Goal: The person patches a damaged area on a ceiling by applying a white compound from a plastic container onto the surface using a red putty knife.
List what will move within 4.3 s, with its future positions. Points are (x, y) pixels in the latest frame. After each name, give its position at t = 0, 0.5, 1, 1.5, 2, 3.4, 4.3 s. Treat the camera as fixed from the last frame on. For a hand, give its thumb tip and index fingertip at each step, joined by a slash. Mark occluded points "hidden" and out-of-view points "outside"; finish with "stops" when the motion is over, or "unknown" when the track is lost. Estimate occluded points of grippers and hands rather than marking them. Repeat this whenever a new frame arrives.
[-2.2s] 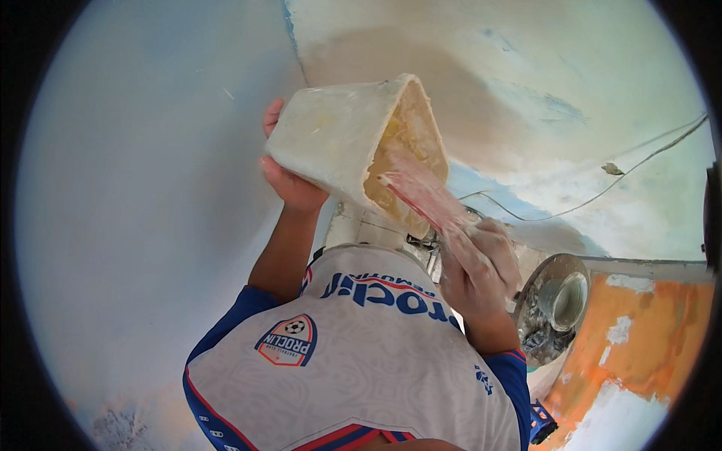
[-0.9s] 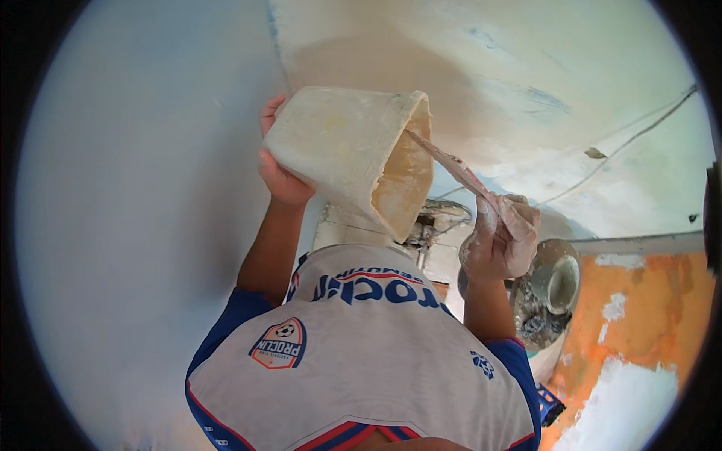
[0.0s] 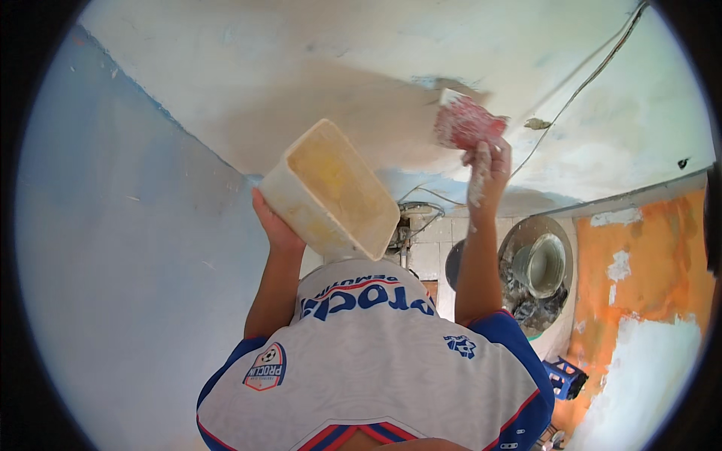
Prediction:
white plastic container: (329, 192) (333, 210) (341, 202) (324, 216) (304, 203) (261, 185) (272, 199)
red putty knife: (467, 122) (478, 112) (424, 114) (486, 117) (420, 113) (435, 126) (478, 129)
left hand: (254, 191)/(286, 165) (262, 221)/(291, 188) (271, 219)/(298, 188) (257, 237)/(280, 203) (234, 211)/(264, 185) (198, 189)/(223, 166) (205, 197)/(235, 178)
right hand: (479, 145)/(482, 135) (483, 134)/(487, 129) (456, 133)/(461, 122) (472, 138)/(476, 131) (454, 135)/(459, 127) (451, 141)/(452, 140) (484, 143)/(482, 141)

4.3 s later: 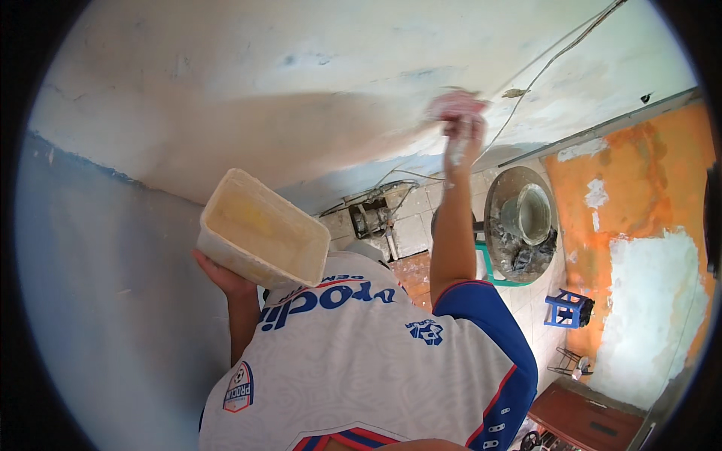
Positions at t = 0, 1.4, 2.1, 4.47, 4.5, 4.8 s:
white plastic container: (263, 230) (323, 238) (360, 249) (270, 256) stops
red putty knife: (457, 107) (428, 155) (452, 138) (378, 102) (398, 95) (398, 104)
left hand: (193, 252)/(217, 220) (252, 268)/(270, 232) (306, 288)/(315, 254) (211, 284)/(227, 252) stops
right hand: (465, 120)/(462, 119) (448, 156)/(446, 153) (459, 149)/(457, 146) (417, 116)/(415, 114) (429, 112)/(427, 110) (434, 117)/(433, 115)

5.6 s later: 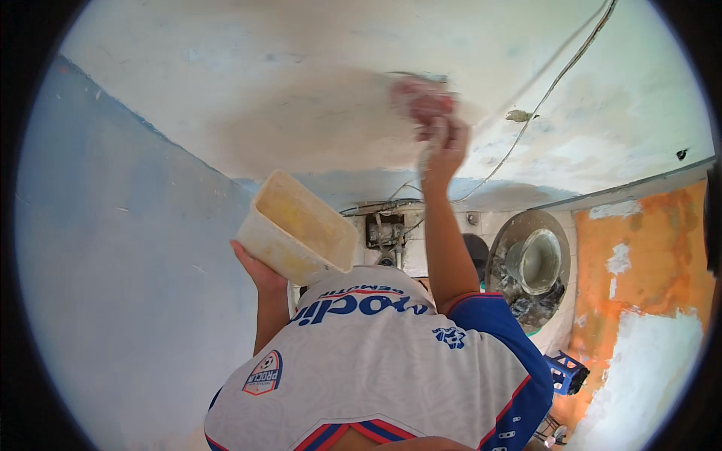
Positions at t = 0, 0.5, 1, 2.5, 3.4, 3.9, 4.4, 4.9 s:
white plastic container: (297, 228) (312, 227) (306, 221) (263, 222) (248, 221) (246, 224) (260, 221) (281, 214)
red putty knife: (423, 100) (475, 109) (333, 132) (376, 134) (302, 128) (321, 111) (331, 105) (410, 101)
left hand: (232, 242)/(256, 215) (247, 239)/(272, 211) (237, 234)/(264, 208) (205, 233)/(229, 211) (191, 228)/(216, 207) (188, 230)/(212, 210) (198, 230)/(222, 207) (219, 224)/(243, 198)
right hand: (445, 124)/(446, 122) (475, 132)/(474, 130) (371, 144)/(372, 143) (382, 150)/(381, 151) (344, 138)/(345, 139) (350, 127)/(352, 128) (363, 123)/(364, 122) (431, 126)/(431, 125)

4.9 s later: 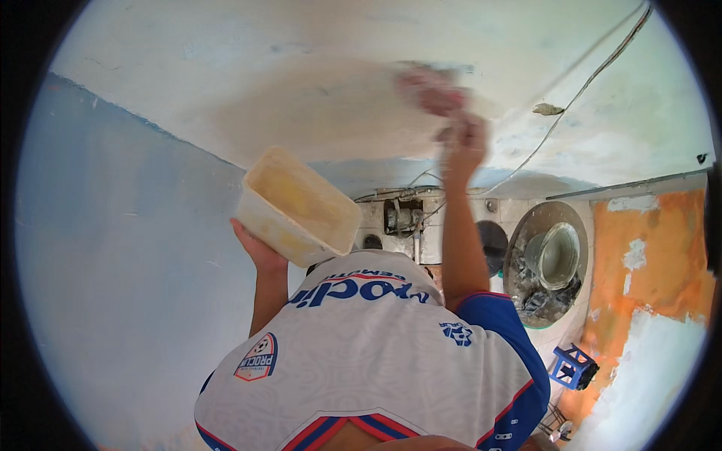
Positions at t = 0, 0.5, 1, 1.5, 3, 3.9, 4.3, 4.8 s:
white plastic container: (298, 207) (313, 201) (310, 201) (311, 204) (317, 214) stops
red putty knife: (433, 91) (524, 114) (497, 111) (503, 104) (496, 103) (529, 109) (536, 115) (464, 110)
left hand: (233, 220)/(258, 192) (246, 213)/(272, 185) (242, 216)/(268, 187) (244, 217)/(271, 188) (250, 225)/(276, 199) stops
right hand: (456, 118)/(456, 118) (524, 137)/(526, 134) (510, 128)/(511, 121) (510, 126)/(509, 119) (510, 131)/(512, 124) (539, 141)/(540, 134) (530, 146)/(532, 140) (502, 136)/(503, 129)

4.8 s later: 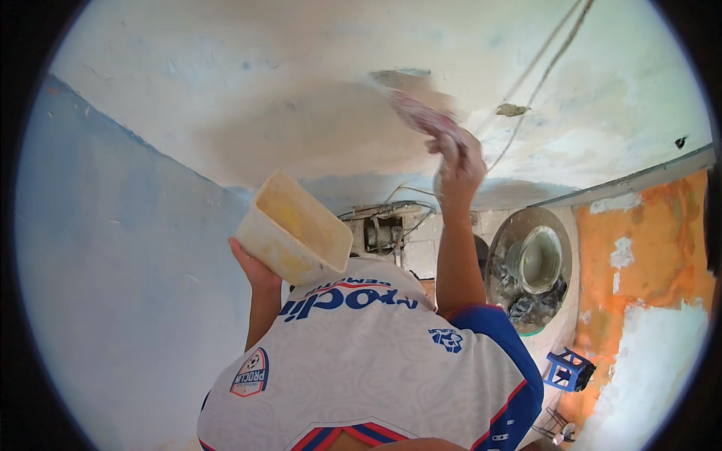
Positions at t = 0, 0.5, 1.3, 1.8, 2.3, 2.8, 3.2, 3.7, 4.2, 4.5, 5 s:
white plastic container: (293, 229) (288, 232) (267, 241) (250, 250) (243, 253) (235, 254) (235, 255) (238, 257) (237, 260) (241, 259) (238, 252)
red putty knife: (423, 116) (415, 98) (366, 116) (409, 102) (374, 111) (394, 114) (376, 113) (384, 110) (389, 99) (308, 126) (330, 135)
left hand: (230, 241)/(255, 216) (226, 245)/(250, 219) (206, 251)/(231, 227) (197, 263)/(218, 241) (190, 265)/(211, 244) (184, 266)/(204, 244) (183, 267)/(204, 245) (186, 268)/(207, 246) (184, 270)/(206, 248) (187, 269)/(209, 247) (185, 264)/(206, 241)
right hand: (462, 137)/(463, 131) (448, 123)/(449, 117) (395, 141)/(397, 133) (409, 133)/(416, 129) (379, 139)/(379, 134) (390, 150)/(395, 144) (384, 140)/(385, 135) (392, 132)/(394, 125) (400, 124)/(402, 118) (339, 135)/(340, 129) (360, 145)/(361, 138)

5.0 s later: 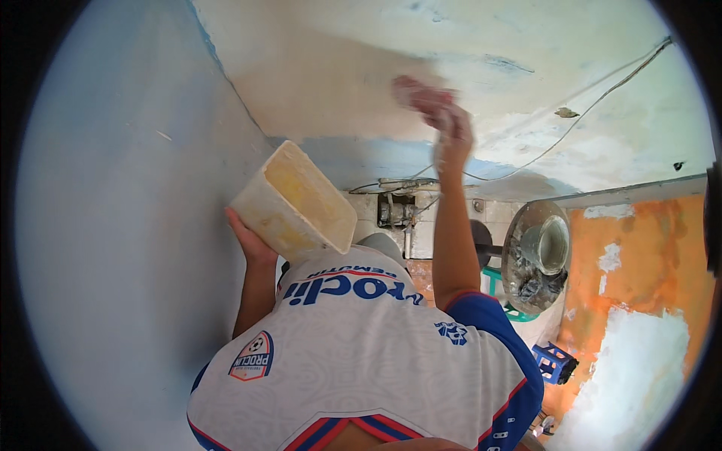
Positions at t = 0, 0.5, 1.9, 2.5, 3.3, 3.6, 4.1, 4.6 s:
white plastic container: (293, 202) (297, 202) (377, 220) (351, 201) (318, 189) (317, 183) (313, 187) (308, 191)
red putty knife: (424, 96) (466, 87) (504, 100) (503, 74) (513, 90) (506, 86) (554, 111) (514, 97)
left hand: (226, 212)/(254, 187) (230, 215)/(256, 188) (323, 245)/(339, 213) (287, 207)/(314, 183) (253, 184)/(280, 166) (247, 179)/(277, 161) (242, 183)/(274, 165) (238, 190)/(269, 171)
right hand: (454, 111)/(452, 105) (483, 108)/(482, 102) (510, 120)/(512, 123) (518, 98)/(518, 91) (526, 112)/(525, 108) (520, 105)/(519, 101) (557, 133)/(556, 129) (528, 114)/(527, 109)

